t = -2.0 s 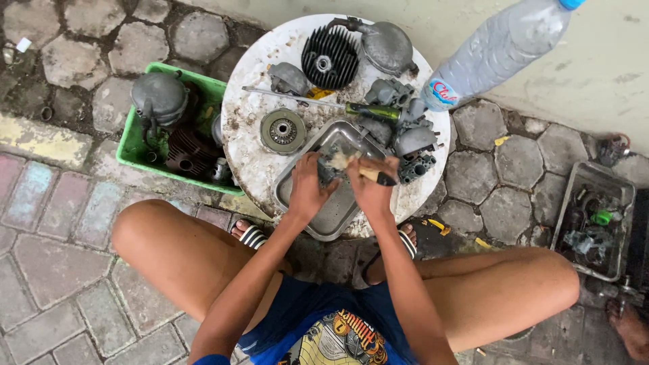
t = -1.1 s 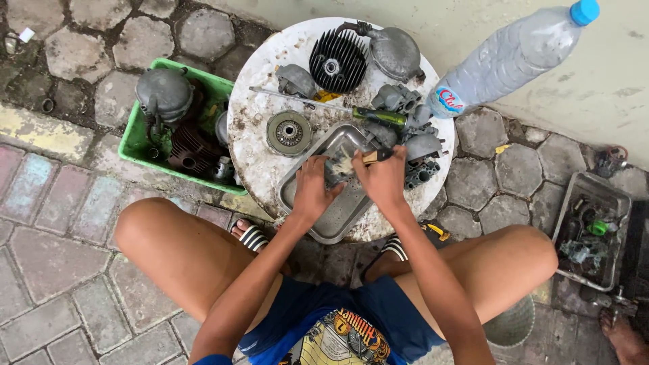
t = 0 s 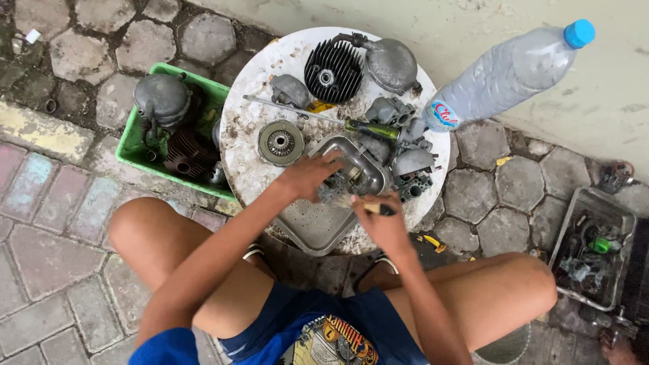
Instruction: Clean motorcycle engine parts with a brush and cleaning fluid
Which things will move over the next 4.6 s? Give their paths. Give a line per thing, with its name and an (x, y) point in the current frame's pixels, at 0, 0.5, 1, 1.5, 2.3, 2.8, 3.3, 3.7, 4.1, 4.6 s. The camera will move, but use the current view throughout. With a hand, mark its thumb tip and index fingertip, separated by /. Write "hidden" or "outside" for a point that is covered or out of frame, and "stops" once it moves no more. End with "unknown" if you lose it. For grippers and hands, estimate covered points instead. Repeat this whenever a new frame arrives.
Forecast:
wooden-handled paintbrush with black tip: (367, 206) (349, 214) (345, 197) (355, 200) (366, 212) (363, 224) (339, 220) (327, 225) (345, 226) (333, 215)
small grey metal carburetor body: (334, 186) (327, 184) (322, 183) (322, 184) (319, 181) stops
left hand: (316, 208)/(349, 164) (319, 205)/(345, 170) (328, 202)/(325, 171) (327, 203)/(319, 165) (323, 200)/(310, 167) (311, 198)/(307, 168) (307, 194)/(306, 169) (309, 197)/(306, 174) (308, 195)/(304, 175) (308, 204)/(303, 182)
right hand: (346, 201)/(357, 214) (332, 201)/(331, 195) (337, 190)/(329, 182) (343, 194)/(340, 179) (353, 208)/(345, 203) (351, 219)/(344, 210) (326, 209)/(325, 200) (313, 204)/(318, 199) (328, 217)/(333, 217) (316, 199)/(320, 199)

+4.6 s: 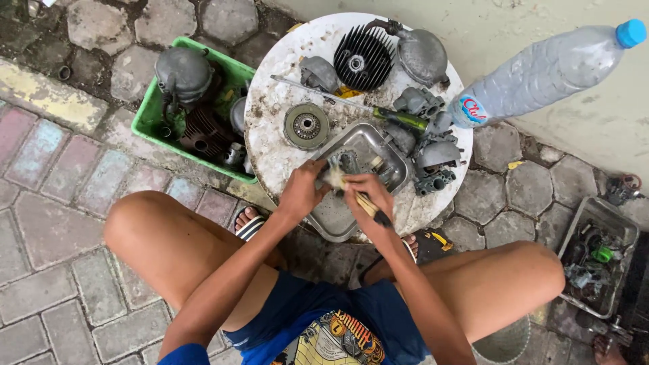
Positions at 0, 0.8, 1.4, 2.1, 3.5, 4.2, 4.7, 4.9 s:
wooden-handled paintbrush with black tip: (362, 200) (346, 175) (342, 171) (354, 175) (355, 208) (370, 216) (395, 190) (393, 186)
small grey metal carburetor body: (341, 166) (323, 173) (322, 175) (329, 172) (342, 166) stops
left hand: (331, 189)/(328, 167) (332, 190)/(325, 172) (333, 186)/(324, 169) (335, 186)/(326, 169) (329, 179)/(332, 152) stops
right hand: (346, 182)/(349, 183) (334, 165)/(338, 175) (331, 156)/(337, 169) (345, 158)/(349, 177) (343, 194)/(342, 187) (353, 210)/(359, 215) (377, 178)/(383, 179) (375, 173)/(382, 178)

